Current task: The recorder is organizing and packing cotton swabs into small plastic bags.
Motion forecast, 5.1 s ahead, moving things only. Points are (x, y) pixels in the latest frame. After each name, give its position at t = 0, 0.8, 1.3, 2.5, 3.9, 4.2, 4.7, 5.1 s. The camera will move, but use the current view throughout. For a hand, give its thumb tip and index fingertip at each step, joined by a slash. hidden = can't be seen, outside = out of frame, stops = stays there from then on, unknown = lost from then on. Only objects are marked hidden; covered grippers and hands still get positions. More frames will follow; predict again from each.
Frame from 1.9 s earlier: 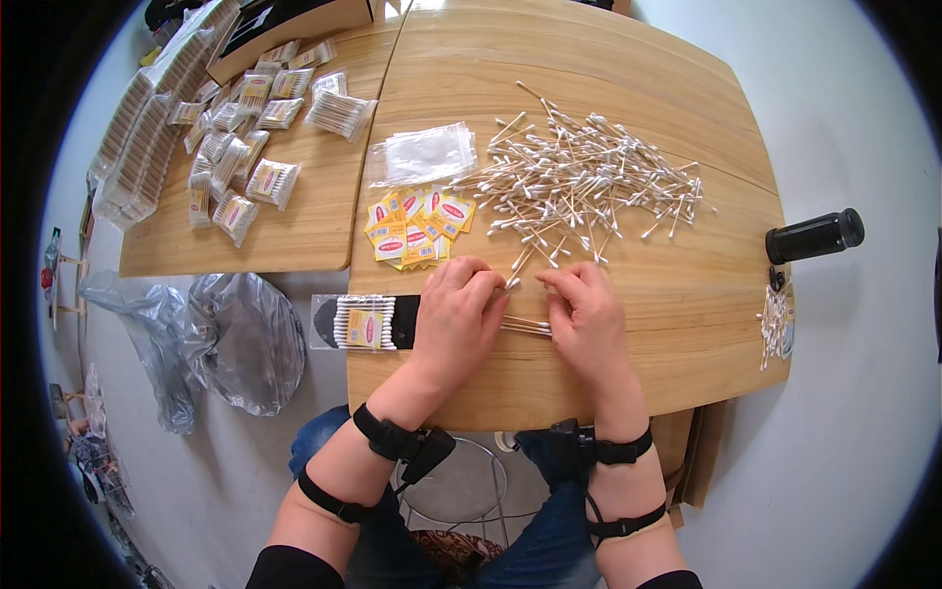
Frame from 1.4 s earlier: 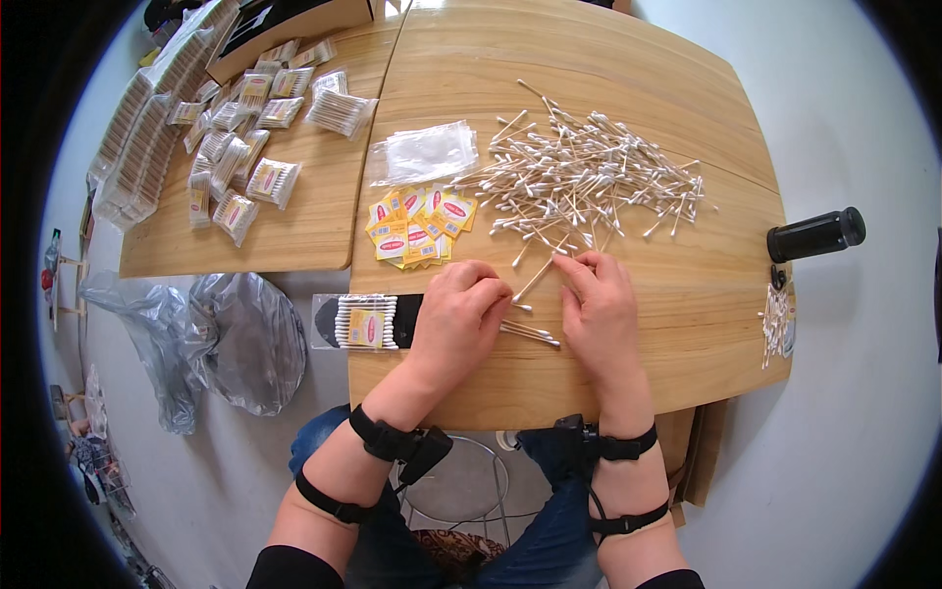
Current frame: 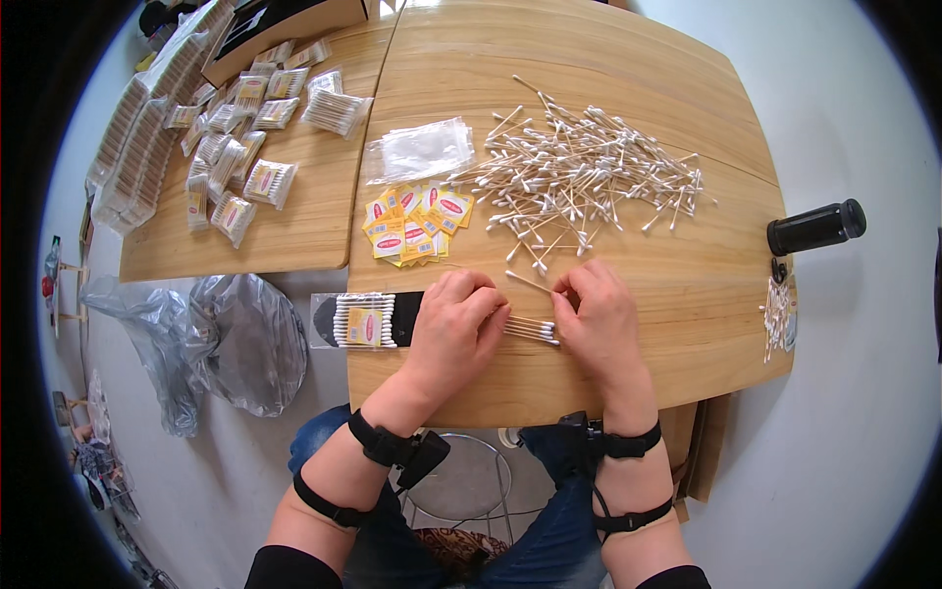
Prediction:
left hand: (505, 313)/(499, 307) (498, 300)/(497, 282) (512, 310)/(519, 278) (503, 305)/(499, 299) (493, 299)/(491, 284) (491, 294)/(491, 283) (490, 297)/(489, 282) (492, 288)/(493, 273)
right hand: (556, 298)/(563, 293) (547, 287)/(553, 277) (551, 305)/(555, 298) (554, 287)/(551, 284) (542, 291)/(545, 287) (530, 296)/(534, 294) (542, 296)/(547, 292) (541, 294)/(546, 291)

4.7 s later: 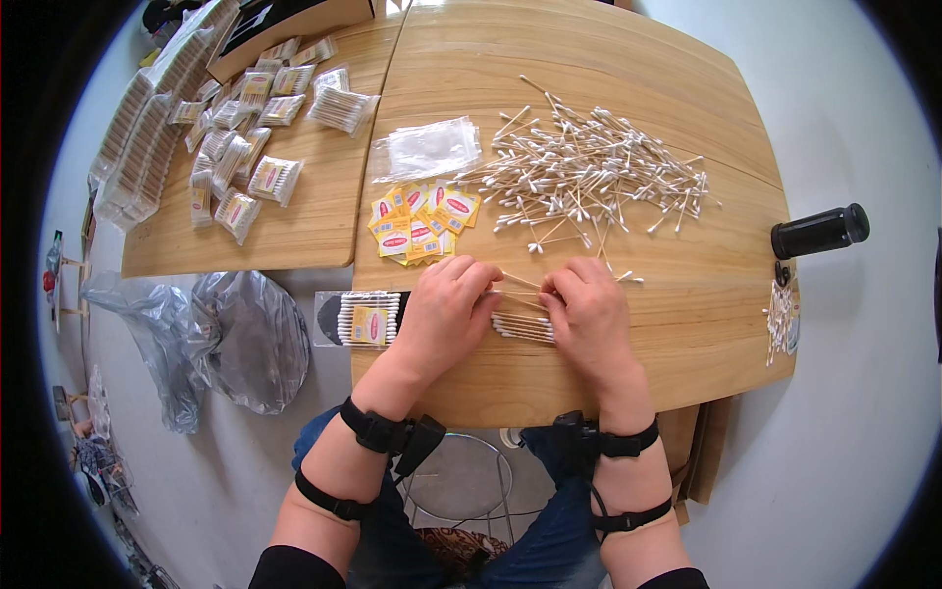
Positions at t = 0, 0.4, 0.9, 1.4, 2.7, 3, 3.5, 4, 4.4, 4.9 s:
left hand: (494, 297)/(494, 282) (497, 288)/(498, 273) (512, 305)/(508, 300) (511, 301)/(518, 277) (512, 300)/(517, 281) (505, 297)/(512, 279) (494, 287)/(507, 269) (496, 292)/(515, 275) (493, 295)/(518, 280) (491, 281)/(512, 261)
right hand: (546, 296)/(552, 293) (546, 294)/(551, 291) (629, 289)/(628, 276) (578, 292)/(578, 290) (560, 301)/(565, 301) (557, 300)/(561, 299) (568, 294)/(570, 291) (566, 296)/(571, 293) (557, 302)/(560, 297) (556, 291)/(538, 277)

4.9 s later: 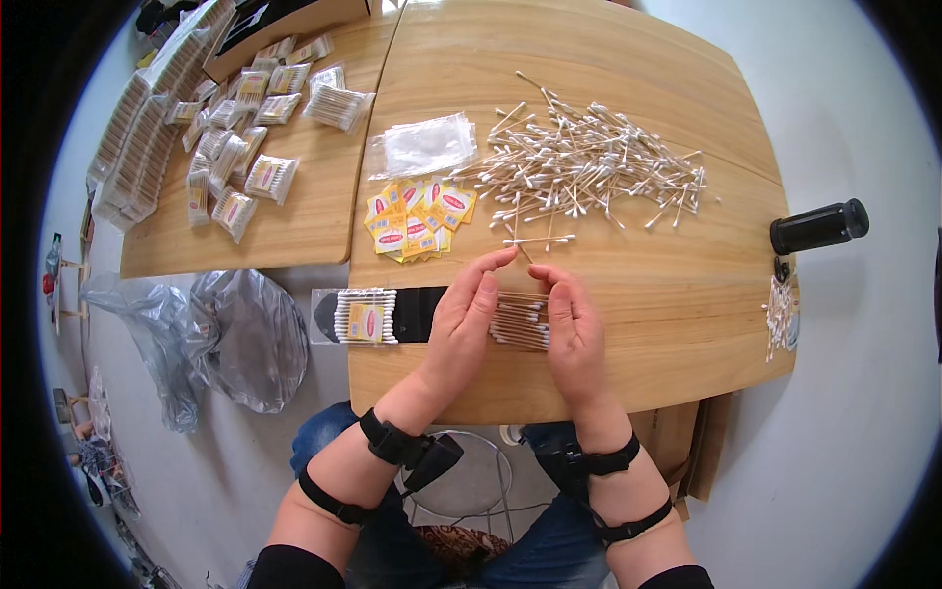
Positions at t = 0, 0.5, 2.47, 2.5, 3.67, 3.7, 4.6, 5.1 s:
left hand: (488, 277)/(510, 256) (470, 285)/(504, 248) (492, 301)/(516, 260) stops
right hand: (554, 286)/(536, 273) (575, 288)/(545, 271) (558, 324)/(546, 336) (557, 324)/(545, 336) (554, 308)/(547, 319) (554, 309)/(547, 319) (549, 300)/(546, 306) (538, 326)/(544, 295)

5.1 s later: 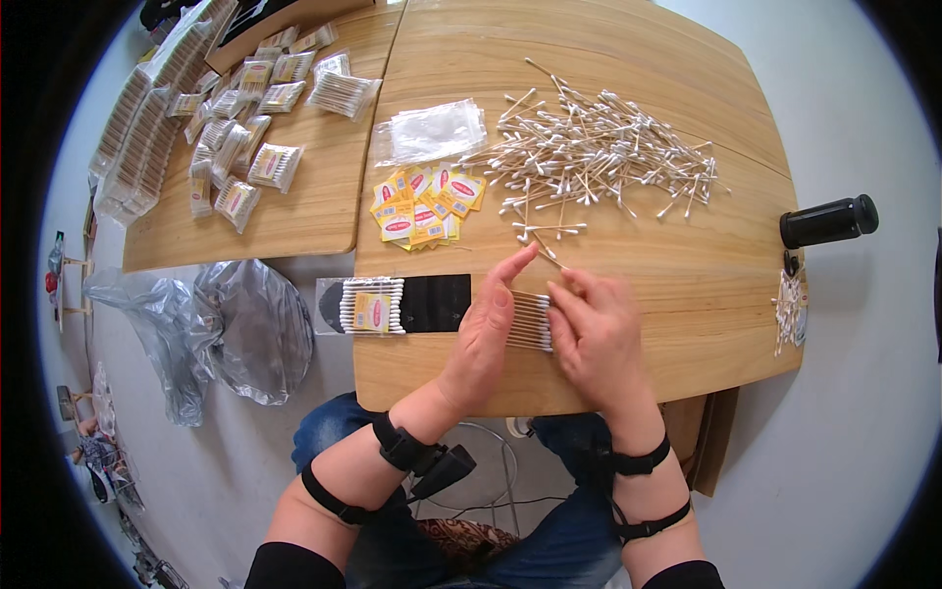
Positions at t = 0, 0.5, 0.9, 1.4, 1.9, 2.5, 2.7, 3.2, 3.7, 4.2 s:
row of wooden cotton swabs: (523, 320) (522, 310) (514, 308) (465, 299) (429, 302) (431, 306) (418, 304) (403, 305) hidden hidden
clear swab bag with yellow label: (369, 305) (369, 305) (369, 305) (388, 305) (397, 306) (398, 306) (395, 305) (391, 306) (369, 306) (369, 306)
row of wooden cotton swabs: hidden hidden hidden hidden hidden hidden hidden hidden (535, 255) (536, 285)
left hand: (501, 288)/(531, 249) (528, 323)/(513, 258) (511, 334)/(499, 275) (365, 272)/(358, 279) (369, 271)/(370, 280) (348, 255)/(360, 286) (352, 255)/(360, 289) (345, 255)/(352, 286) (440, 267)/(437, 257) (523, 311)/(507, 294)
right hand: (551, 316)/(556, 285) (522, 339)/(541, 277) (518, 331)/(532, 270) (472, 324)/(482, 262) (432, 326)/(438, 263) (428, 348)/(459, 266) (408, 351)/(440, 266) (393, 347)/(417, 266) (556, 269)/(565, 247) (559, 290)/(568, 279)

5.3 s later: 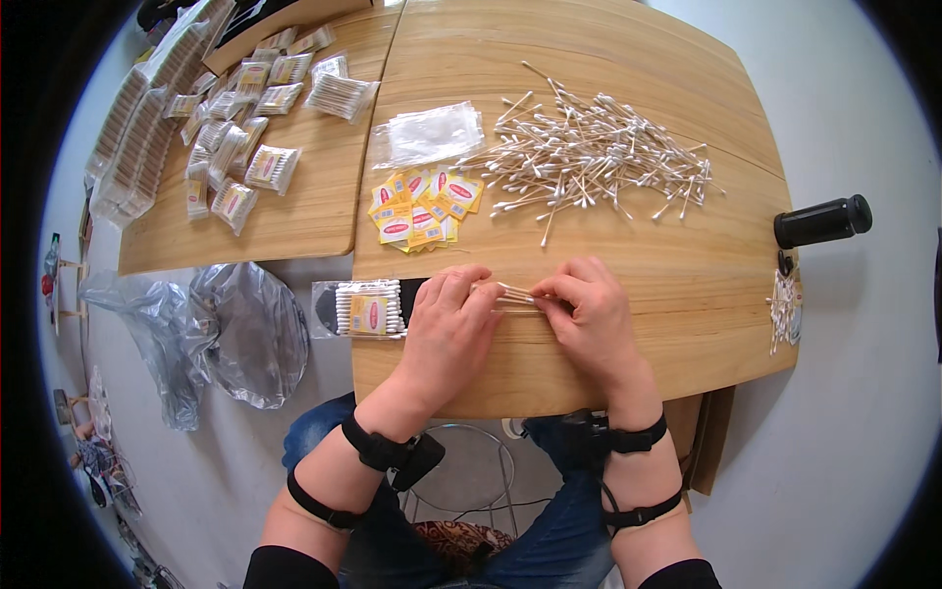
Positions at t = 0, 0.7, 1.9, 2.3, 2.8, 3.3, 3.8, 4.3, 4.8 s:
row of wooden cotton swabs: (517, 296) (532, 309) (526, 303) (526, 303) (532, 310) (526, 312) (530, 312) (525, 315) (513, 315)
left hand: (498, 318)/(498, 297) (507, 309)/(518, 289) (497, 275)/(513, 241) (507, 285)/(523, 259) (509, 299)/(523, 287) (508, 263)/(517, 232) (520, 323)/(529, 287) (522, 333)/(518, 262) (483, 298)/(499, 253)
right hand: (544, 297)/(544, 292) (568, 260)/(567, 253) (556, 257)/(548, 231) (566, 260)/(552, 241) (584, 259)/(584, 250) (585, 270)/(592, 262) (557, 279)/(559, 277) (558, 294)/(551, 283) (552, 286)/(535, 250)

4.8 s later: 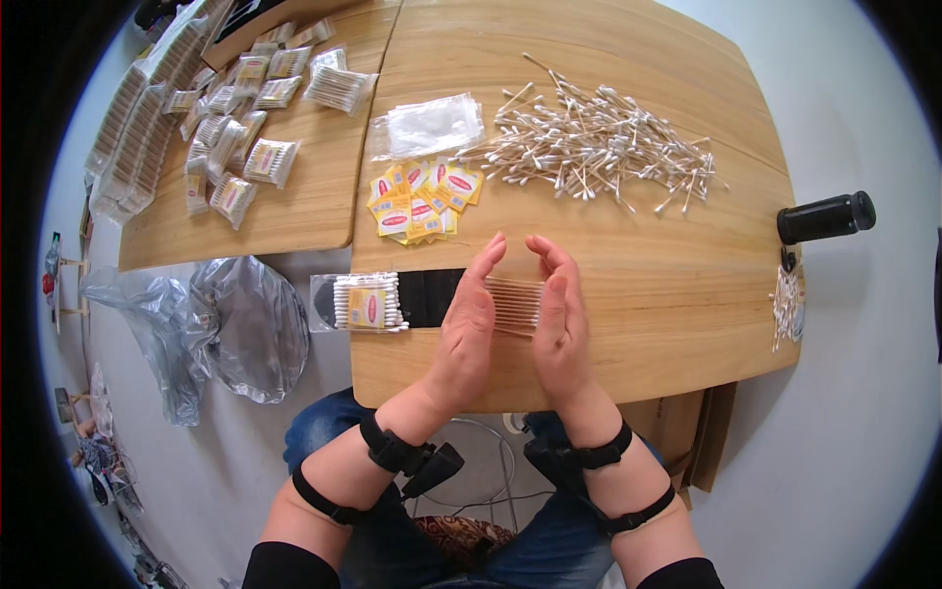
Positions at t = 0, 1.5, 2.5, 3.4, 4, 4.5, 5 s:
single wooden cotton swab: hidden hidden hidden (624, 200) (530, 260) (525, 277) hidden
right hand: (554, 278)/(536, 242) (566, 296)/(553, 311) (560, 288)/(553, 303) (622, 234)/(627, 218) (560, 277)/(551, 267) (545, 301)/(547, 259) (517, 334)/(531, 269)

